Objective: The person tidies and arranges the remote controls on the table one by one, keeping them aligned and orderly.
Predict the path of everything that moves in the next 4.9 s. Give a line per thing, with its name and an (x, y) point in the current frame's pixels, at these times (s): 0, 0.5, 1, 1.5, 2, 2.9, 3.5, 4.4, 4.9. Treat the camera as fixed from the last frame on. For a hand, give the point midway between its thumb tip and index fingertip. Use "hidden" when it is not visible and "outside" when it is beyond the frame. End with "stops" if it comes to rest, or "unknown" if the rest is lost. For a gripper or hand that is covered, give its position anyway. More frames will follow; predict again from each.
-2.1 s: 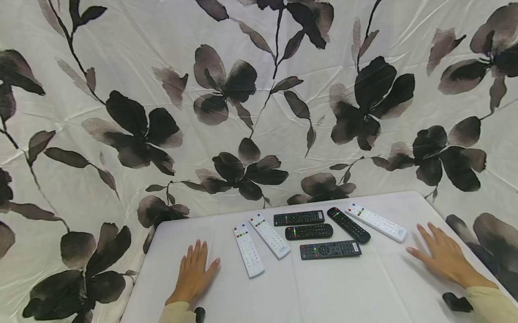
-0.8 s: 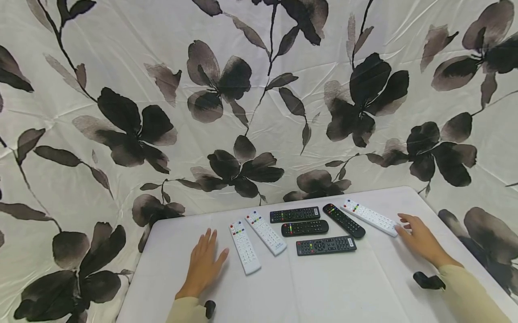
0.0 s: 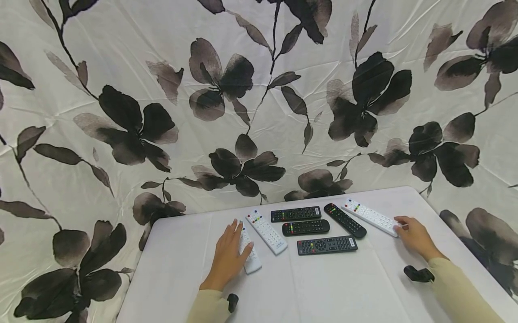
white remote control: (372, 217) (372, 217) (375, 221) (382, 225) (386, 231) (395, 238) (399, 243) (405, 248) (407, 254)
left hand: (239, 232) (255, 230) (273, 230) (290, 233) unknown
right hand: (387, 221) (388, 222) (391, 225) (397, 230) (401, 237) (409, 245) (414, 250) (420, 257) (422, 262)

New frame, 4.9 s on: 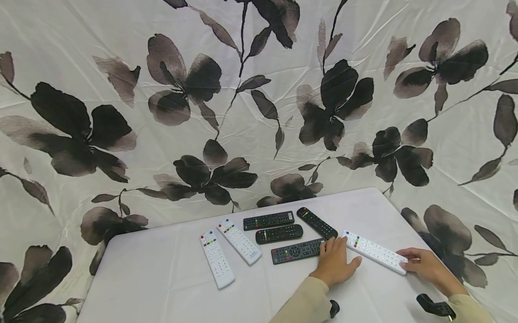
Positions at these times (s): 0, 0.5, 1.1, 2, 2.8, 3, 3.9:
white remote control: (375, 252) (376, 253) (374, 247) (340, 249) (296, 266) (285, 272) (248, 301)
left hand: (344, 244) (344, 245) (336, 235) (298, 233) (256, 241) (246, 246) (216, 264)
right hand: (388, 259) (389, 259) (389, 252) (355, 254) (308, 275) (297, 283) (259, 316)

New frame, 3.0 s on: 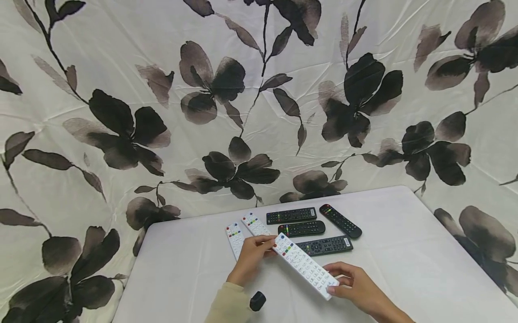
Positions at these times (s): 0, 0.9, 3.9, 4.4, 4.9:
white remote control: (305, 266) (269, 290) (206, 312) stops
left hand: (268, 238) (240, 253) (201, 260) (209, 244) (214, 232)
right hand: (317, 277) (279, 305) unknown

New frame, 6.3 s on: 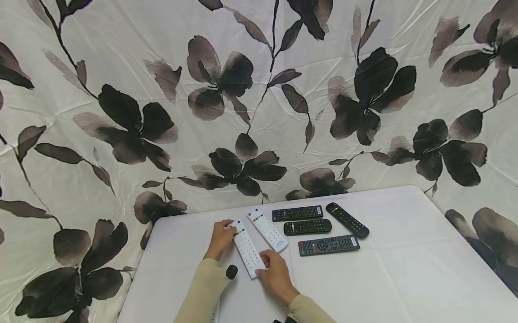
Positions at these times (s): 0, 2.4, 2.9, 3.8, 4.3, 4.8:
white remote control: (248, 249) (236, 304) (235, 304) (228, 297) stops
left hand: (227, 224) (226, 264) (230, 266) (249, 260) (278, 259) (292, 259)

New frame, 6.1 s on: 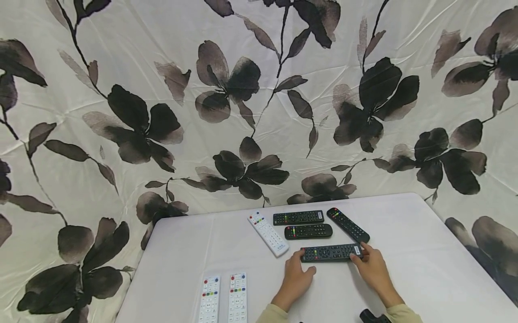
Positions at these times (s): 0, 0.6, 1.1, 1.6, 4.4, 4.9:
rectangular black remote control: (331, 253) (324, 255) (315, 262) (300, 276) (271, 288) (271, 288)
left hand: (302, 256) (291, 251) (275, 245) (264, 249) (260, 264) (275, 256)
right hand: (349, 247) (347, 251) (333, 267) (313, 289) (276, 313) (326, 266)

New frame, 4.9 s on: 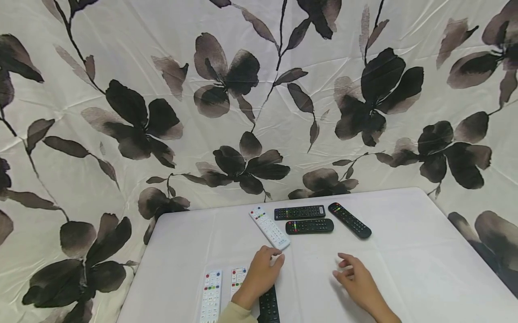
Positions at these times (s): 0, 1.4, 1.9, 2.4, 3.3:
rounded black remote control: (350, 221) (349, 221) (351, 222) (355, 228) (363, 241)
left hand: (276, 251) (310, 240) (316, 229) (321, 223) (331, 229)
right hand: (327, 261) (358, 227) (361, 230) (365, 235) (375, 245)

